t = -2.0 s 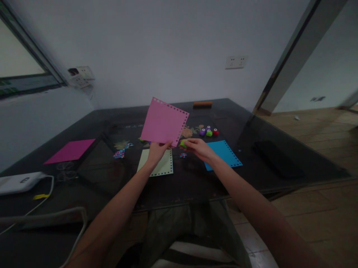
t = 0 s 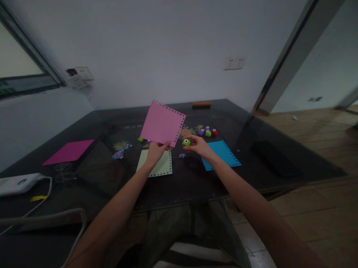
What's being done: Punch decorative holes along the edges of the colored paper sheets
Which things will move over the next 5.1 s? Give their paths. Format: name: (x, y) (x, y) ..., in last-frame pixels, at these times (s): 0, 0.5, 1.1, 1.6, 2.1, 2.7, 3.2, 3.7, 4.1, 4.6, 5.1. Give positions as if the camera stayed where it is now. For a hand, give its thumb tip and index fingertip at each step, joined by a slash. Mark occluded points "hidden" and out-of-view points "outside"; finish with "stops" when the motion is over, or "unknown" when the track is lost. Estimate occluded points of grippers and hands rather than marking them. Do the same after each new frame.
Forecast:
light pink paper sheet: (163, 124) (165, 126) (166, 126) (169, 129) (170, 129) (171, 129) (172, 130) (185, 133) (195, 144) (197, 140) (200, 141)
green craft punch: (186, 142) (187, 141) (199, 129) (217, 119) (212, 127) stops
left hand: (170, 142)/(169, 144) (171, 143)/(170, 144) (171, 142)/(170, 144) (172, 144)/(172, 145) (172, 144)/(173, 146) (173, 144)/(173, 146) (173, 144)/(173, 146) (181, 149)/(180, 152) (187, 156)/(186, 160) (187, 156)/(185, 160) (186, 152)/(186, 161)
right hand: (183, 149)/(183, 140) (183, 146)/(184, 139) (194, 131)/(196, 126) (213, 120)/(214, 118) (210, 128)/(210, 127) (211, 126)/(210, 127) (217, 123)/(215, 123) (217, 137)/(213, 139) (210, 146)/(208, 145) (211, 145)/(211, 143) (213, 143)/(215, 141)

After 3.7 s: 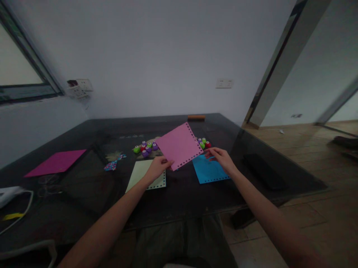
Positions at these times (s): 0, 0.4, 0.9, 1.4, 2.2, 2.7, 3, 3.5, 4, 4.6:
light pink paper sheet: (180, 146) (189, 157) (191, 153) (194, 154) (207, 153) (211, 157) (213, 161) (212, 165) stops
left hand: (175, 162)/(175, 164) (181, 169)/(180, 173) (181, 169)/(179, 173) (181, 165)/(180, 173) (193, 166)/(193, 167) (196, 168)/(196, 165) (191, 168)/(194, 167) (197, 174)/(197, 166) (198, 177)/(198, 167) (198, 177)/(198, 167)
right hand: (210, 150)/(206, 152) (203, 159)/(202, 158) (204, 158)/(204, 156) (206, 156)/(208, 154) (218, 154)/(217, 149) (222, 156)/(222, 153) (223, 159)/(222, 155) (222, 162)/(220, 157) stops

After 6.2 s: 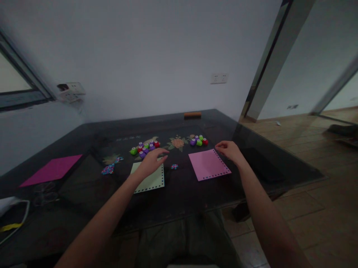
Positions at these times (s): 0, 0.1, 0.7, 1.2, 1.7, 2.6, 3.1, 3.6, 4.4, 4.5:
pale green paper sheet: (148, 176) (148, 176) (148, 176) (148, 176) (148, 176) (146, 174) (143, 171) (144, 166) (152, 153) (154, 152)
left hand: (167, 156)/(169, 154) (153, 156)/(154, 154) (140, 171)/(140, 160) (141, 171)/(142, 160) (141, 172)/(142, 161) (141, 171)/(141, 159) (137, 158)/(135, 155) (136, 154)/(136, 154) (144, 158)/(144, 164) (146, 159)/(144, 165)
right hand: (216, 149)/(216, 148) (210, 146)/(209, 145) (156, 167)/(158, 157) (156, 168)/(158, 158) (156, 168)/(157, 157) (160, 160)/(160, 159) (158, 157)/(160, 158) (159, 152)/(163, 154) (167, 142)/(170, 144) (168, 141)/(171, 142)

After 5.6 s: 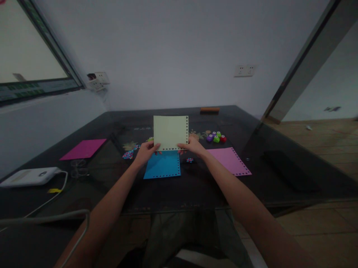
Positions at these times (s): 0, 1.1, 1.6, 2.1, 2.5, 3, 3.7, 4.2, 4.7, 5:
pale green paper sheet: (171, 133) (192, 128) (197, 125) stops
purple craft punch: hidden (158, 143) (172, 141) (177, 145) (179, 146) (179, 145) (178, 143) stops
left hand: (161, 144)/(161, 147) (161, 145)/(158, 142) (176, 145)/(175, 141) (180, 148)/(179, 142) (179, 144)/(180, 142) stops
right hand: (177, 145)/(178, 146) (191, 143)/(192, 145) (195, 140)/(195, 142) stops

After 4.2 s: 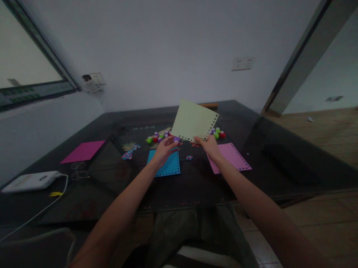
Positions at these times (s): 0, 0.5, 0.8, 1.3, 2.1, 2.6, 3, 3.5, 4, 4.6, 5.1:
pale green paper sheet: (195, 121) (194, 121) (194, 121) (191, 124) stops

